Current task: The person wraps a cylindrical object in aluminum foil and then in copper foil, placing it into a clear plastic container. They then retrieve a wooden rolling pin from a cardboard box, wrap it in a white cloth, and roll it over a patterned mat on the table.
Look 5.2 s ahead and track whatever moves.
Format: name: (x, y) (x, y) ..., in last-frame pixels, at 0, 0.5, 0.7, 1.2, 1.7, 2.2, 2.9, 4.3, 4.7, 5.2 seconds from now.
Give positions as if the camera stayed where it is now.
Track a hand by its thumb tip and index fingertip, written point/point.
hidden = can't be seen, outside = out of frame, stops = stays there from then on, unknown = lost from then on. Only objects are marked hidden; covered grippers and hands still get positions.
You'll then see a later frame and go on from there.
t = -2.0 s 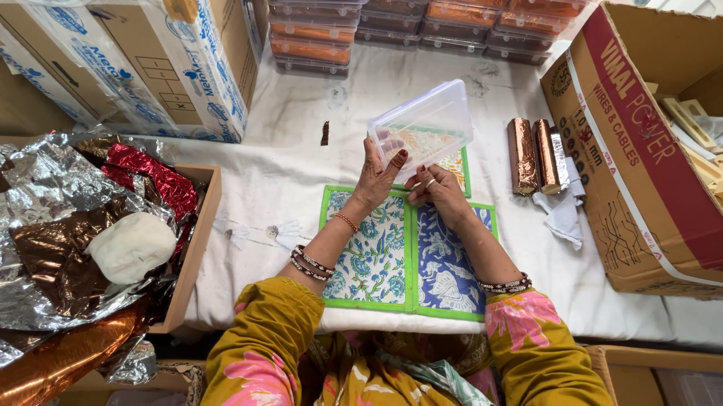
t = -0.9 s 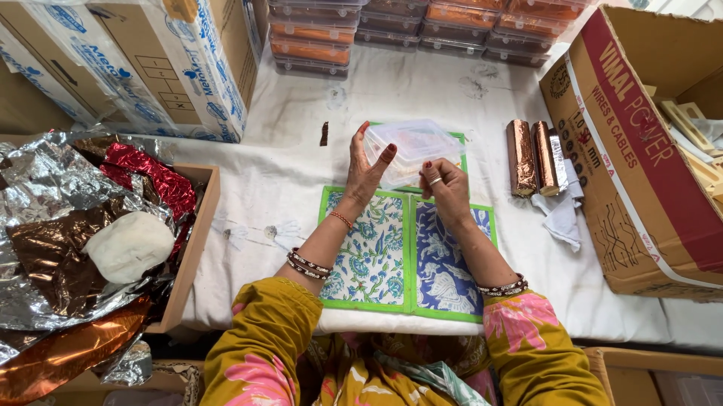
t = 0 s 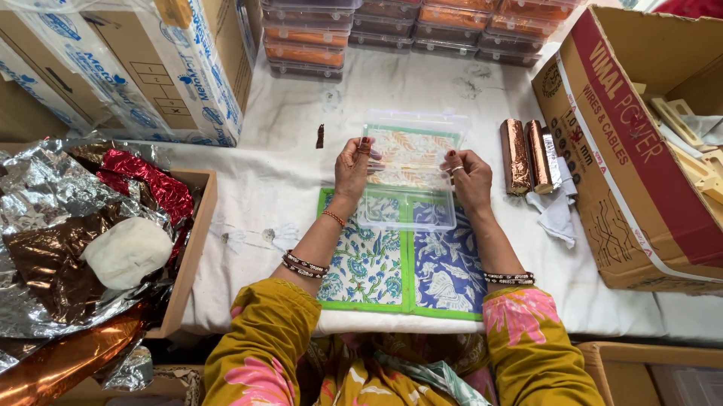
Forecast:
clear plastic hinged container: (410, 171) (426, 159) (425, 162) (425, 166) (422, 167) (419, 170) (421, 180) (418, 189) stops
copper foil-wrapped roll: (514, 156) (514, 156) (512, 149) (513, 151) (501, 150) (499, 150) (459, 126) (417, 157) (420, 152) (421, 161)
left hand: (369, 142)/(375, 143) (387, 153)/(378, 135) (385, 154)/(378, 139) (382, 148)/(365, 134) (381, 147)/(364, 131) (382, 147)/(365, 121) (390, 154)/(385, 138) (382, 149)/(377, 134) (394, 160)/(386, 138) (389, 156)/(386, 149)
right hand: (450, 152)/(445, 160) (489, 145)/(493, 143) (515, 164)/(536, 153) (507, 178)/(525, 165) (505, 173)/(518, 166) (501, 178)/(518, 164) (487, 153)/(482, 142) (450, 183)/(450, 145) (452, 171)/(452, 145) (455, 164)/(454, 150)

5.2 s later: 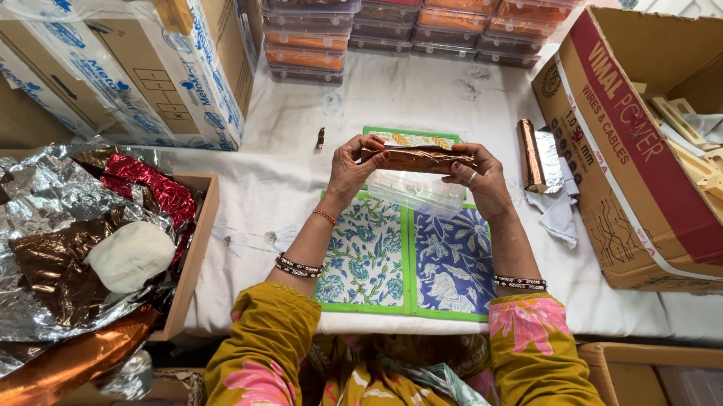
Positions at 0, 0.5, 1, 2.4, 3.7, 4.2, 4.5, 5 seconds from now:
clear plastic hinged container: (416, 189) (416, 189) (416, 179) (420, 177) (414, 169) (402, 163) stops
copper foil-wrapped roll: (418, 159) (413, 162) (446, 122) (466, 113) (424, 173) (402, 188) stops
left hand: (388, 156)/(384, 150) (376, 143)/(372, 146) (365, 181)/(372, 148) (397, 187)/(387, 165) (369, 142)/(366, 145) (353, 136)/(352, 146) (354, 138)/(356, 146) (355, 139)/(358, 149)
right hand: (453, 164)/(453, 149) (442, 180)/(443, 156) (488, 146)/(485, 132) (501, 145)/(497, 133) (471, 159)/(464, 149) (442, 171)/(441, 166) (438, 174)/(439, 173) (435, 173)/(440, 173)

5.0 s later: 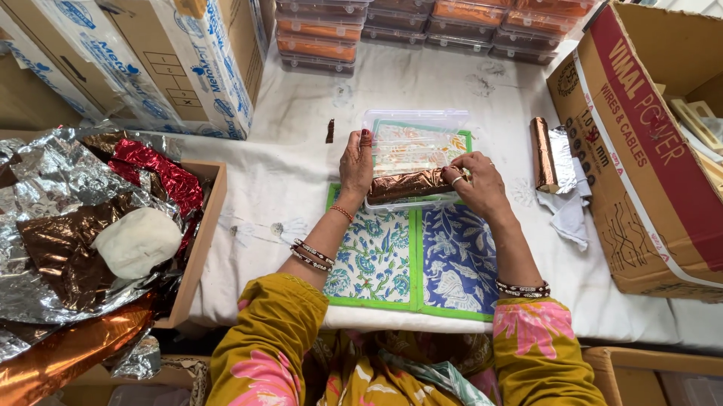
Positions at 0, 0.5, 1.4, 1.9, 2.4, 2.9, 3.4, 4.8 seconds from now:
clear plastic hinged container: (415, 160) (413, 160) (411, 161) (410, 160) (412, 163) (409, 182) stops
copper foil-wrapped roll: (411, 185) (411, 186) (410, 186) (398, 189) (398, 197) (411, 195) stops
copper and silver foil-wrapped roll: (547, 155) (547, 155) (547, 155) (547, 155) (547, 155) (543, 150) (545, 150) (431, 158)
left hand: (367, 133)/(370, 143) (362, 132)/(370, 140) (363, 132)/(373, 139) (362, 131)/(374, 138) (367, 133)/(375, 139) (351, 128)/(377, 138) (398, 172)/(400, 161) (401, 165)/(405, 136)
right hand: (447, 171)/(452, 171) (449, 173)/(448, 171) (441, 171)/(450, 159) (418, 191)/(410, 170) (414, 198)/(406, 184) (540, 165)/(557, 157) (538, 173)/(554, 164) (482, 159)/(463, 157)

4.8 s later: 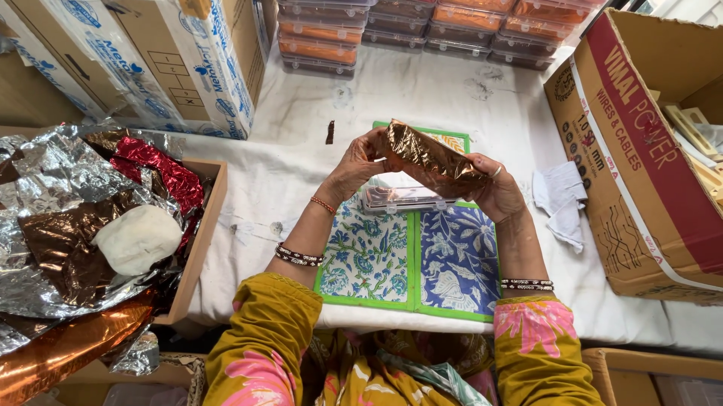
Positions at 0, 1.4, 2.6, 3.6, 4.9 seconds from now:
clear plastic hinged container: (404, 191) (404, 191) (404, 191) (404, 191) (414, 165)
copper and silver foil-wrapped roll: (429, 159) (426, 150) (424, 150) (443, 134) (415, 172)
left hand: (400, 166)/(404, 137) (401, 160)/(396, 139) (402, 160)/(400, 137) (354, 171)/(366, 152) (366, 137)/(379, 141)
right hand: (480, 161)/(462, 159) (478, 153)/(468, 143) (468, 158)/(467, 145) (489, 148)/(481, 139) (454, 164)/(454, 154)

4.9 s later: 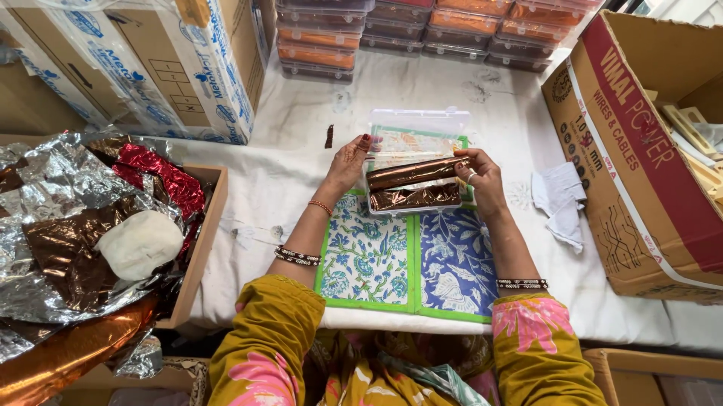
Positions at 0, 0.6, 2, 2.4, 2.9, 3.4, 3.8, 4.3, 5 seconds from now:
left hand: (368, 138)/(381, 142) (369, 136)/(382, 143) (384, 184)/(380, 137) (383, 183)/(381, 139) (380, 141)/(387, 148) (377, 145)/(387, 149) (381, 147)/(388, 148) (394, 171)/(384, 139) (392, 173)/(384, 140)
right hand: (456, 165)/(455, 154) (448, 165)/(454, 159) (446, 161)/(458, 170) (445, 161)/(457, 169) (447, 163)/(456, 168) (448, 163)/(456, 175) (448, 163)/(455, 171) (468, 170)/(463, 166) (465, 162)/(463, 157)

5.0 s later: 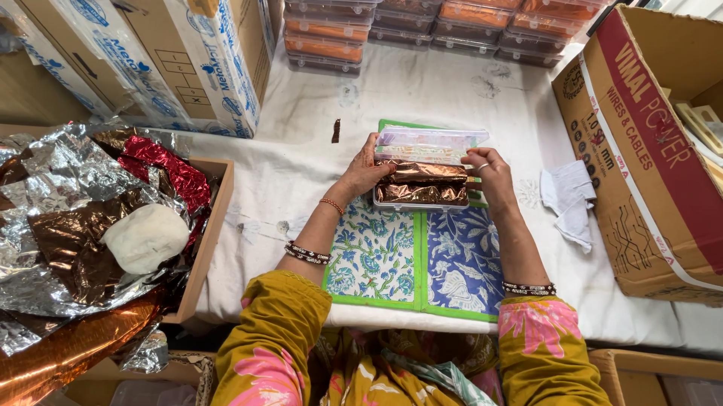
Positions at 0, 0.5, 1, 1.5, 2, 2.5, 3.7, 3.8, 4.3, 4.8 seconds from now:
clear plastic hinged container: (424, 169) (425, 174) (420, 180) (419, 179) (427, 168) (429, 145) (431, 77) (418, 66) (400, 49) (400, 49)
copper foil-wrapped roll: (420, 194) (420, 194) (420, 194) (420, 194) (426, 182) (428, 159) hidden hidden hidden hidden
copper and silver foil-wrapped roll: (423, 173) (420, 172) (420, 172) (420, 172) (427, 160) (430, 137) hidden hidden hidden hidden
left hand: (395, 169)/(387, 135) (381, 161)/(397, 135) (386, 173)/(403, 146) (387, 172)/(400, 136) (400, 152)/(381, 114) (394, 145)/(384, 129) (427, 201)/(426, 179) (424, 200)/(425, 177) (425, 203)/(423, 181) (429, 198)/(430, 180)
right hand: (470, 158)/(467, 152) (473, 161)/(465, 156) (453, 171)/(458, 152) (454, 169)/(458, 159) (467, 155)/(471, 140) (470, 150)/(466, 142) (465, 84)/(469, 87) (451, 73)/(456, 75) (429, 74)/(449, 60) (514, 167)/(514, 158)

